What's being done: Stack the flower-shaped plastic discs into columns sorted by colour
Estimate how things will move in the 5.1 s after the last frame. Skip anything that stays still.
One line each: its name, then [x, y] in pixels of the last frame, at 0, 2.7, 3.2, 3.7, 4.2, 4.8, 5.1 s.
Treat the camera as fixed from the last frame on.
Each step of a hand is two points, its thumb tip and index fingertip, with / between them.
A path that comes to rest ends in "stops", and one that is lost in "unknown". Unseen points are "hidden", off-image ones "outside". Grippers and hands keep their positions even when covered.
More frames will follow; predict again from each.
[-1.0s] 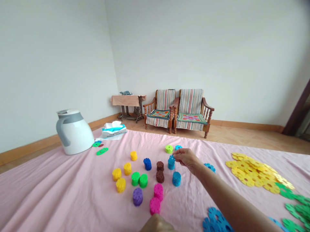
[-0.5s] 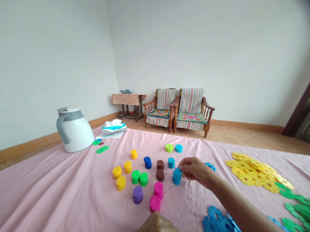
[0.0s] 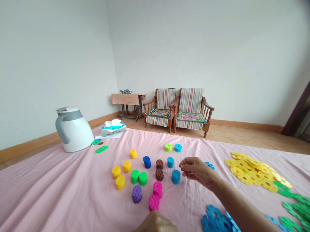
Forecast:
left hand: outside [157, 147]/[157, 145] unknown
right hand: [180, 168]/[181, 168] [158, 137]/[158, 144] [201, 162]/[196, 170] [221, 183]/[214, 180] [220, 186]/[213, 183] [221, 187]/[215, 187] [219, 193]/[213, 196]

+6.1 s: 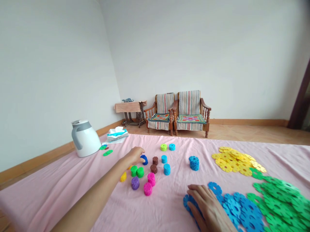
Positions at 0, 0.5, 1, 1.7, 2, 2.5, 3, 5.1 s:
left hand: [145, 157]/[144, 154] [146, 158]/[145, 155] [147, 159]/[146, 156] [144, 159]/[147, 153] [145, 167]/[149, 171] [146, 171]/[151, 175] [148, 164]/[153, 161] [154, 164]/[157, 162]

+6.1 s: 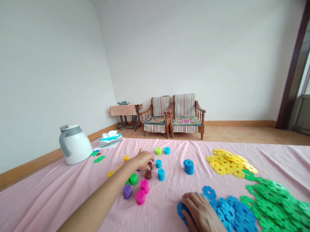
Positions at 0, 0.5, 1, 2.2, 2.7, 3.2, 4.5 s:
large blue flower disc: hidden hidden hidden [184, 199] [185, 196] [193, 189] hidden
left hand: [150, 170]/[155, 165] [160, 167]/[159, 164] [159, 166]/[157, 165] [186, 199]/[187, 195] [184, 189]/[181, 197] [183, 191]/[182, 200] [179, 167]/[180, 163]

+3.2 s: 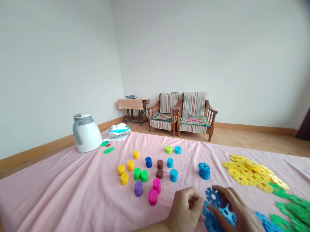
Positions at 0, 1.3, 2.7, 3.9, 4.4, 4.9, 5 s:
left hand: [204, 198]/[201, 207] [199, 171]/[197, 165] [189, 162]/[189, 156] [196, 181]/[205, 173] [196, 184]/[205, 182] [200, 219]/[213, 223] [202, 223]/[214, 231]
right hand: [212, 206]/[212, 189] [223, 171]/[216, 164] [206, 179]/[198, 162] [219, 186]/[208, 183] [216, 176]/[213, 168] [208, 177]/[205, 159] [208, 177]/[204, 159]

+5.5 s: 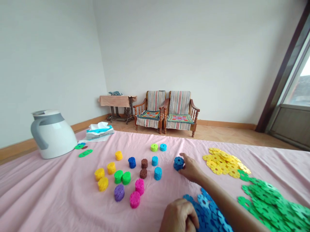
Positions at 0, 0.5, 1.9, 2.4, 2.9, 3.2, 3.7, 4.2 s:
stack of large blue flower discs: [179, 164] [171, 161] [169, 163] [171, 162] stops
left hand: [184, 224]/outside [193, 230]/outside [196, 228]/outside [197, 230]/outside [192, 231]/outside stops
right hand: [182, 170]/[179, 155] [174, 167]/[172, 154] [173, 169]/[167, 164] [174, 171]/[166, 158] [182, 173]/[175, 173] [174, 175]/[166, 168] [180, 162]/[175, 160] [182, 164]/[177, 155]

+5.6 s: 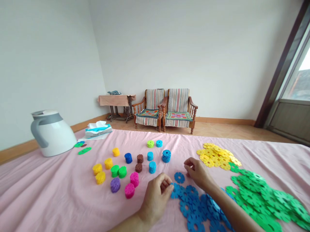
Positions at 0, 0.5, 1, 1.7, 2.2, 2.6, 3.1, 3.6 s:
large blue flower disc: [175, 189] [172, 171] [180, 176] [178, 176] [179, 176] [179, 176] hidden hidden
large blue flower disc: hidden hidden hidden hidden [191, 190] [194, 188] [180, 173] [179, 175]
left hand: [173, 187]/[173, 188] [175, 172]/[177, 171] [183, 183]/[185, 174] [177, 182]/[181, 171] [178, 182]/[179, 166] [177, 182]/[178, 165] [177, 183]/[178, 163] [177, 182]/[179, 166]
right hand: [187, 167]/[185, 168] [190, 165]/[189, 166] [190, 165]/[189, 166] [191, 165]/[189, 167] [200, 197]/[188, 186] [197, 185]/[196, 184] [184, 169]/[186, 171] [184, 171]/[186, 172]

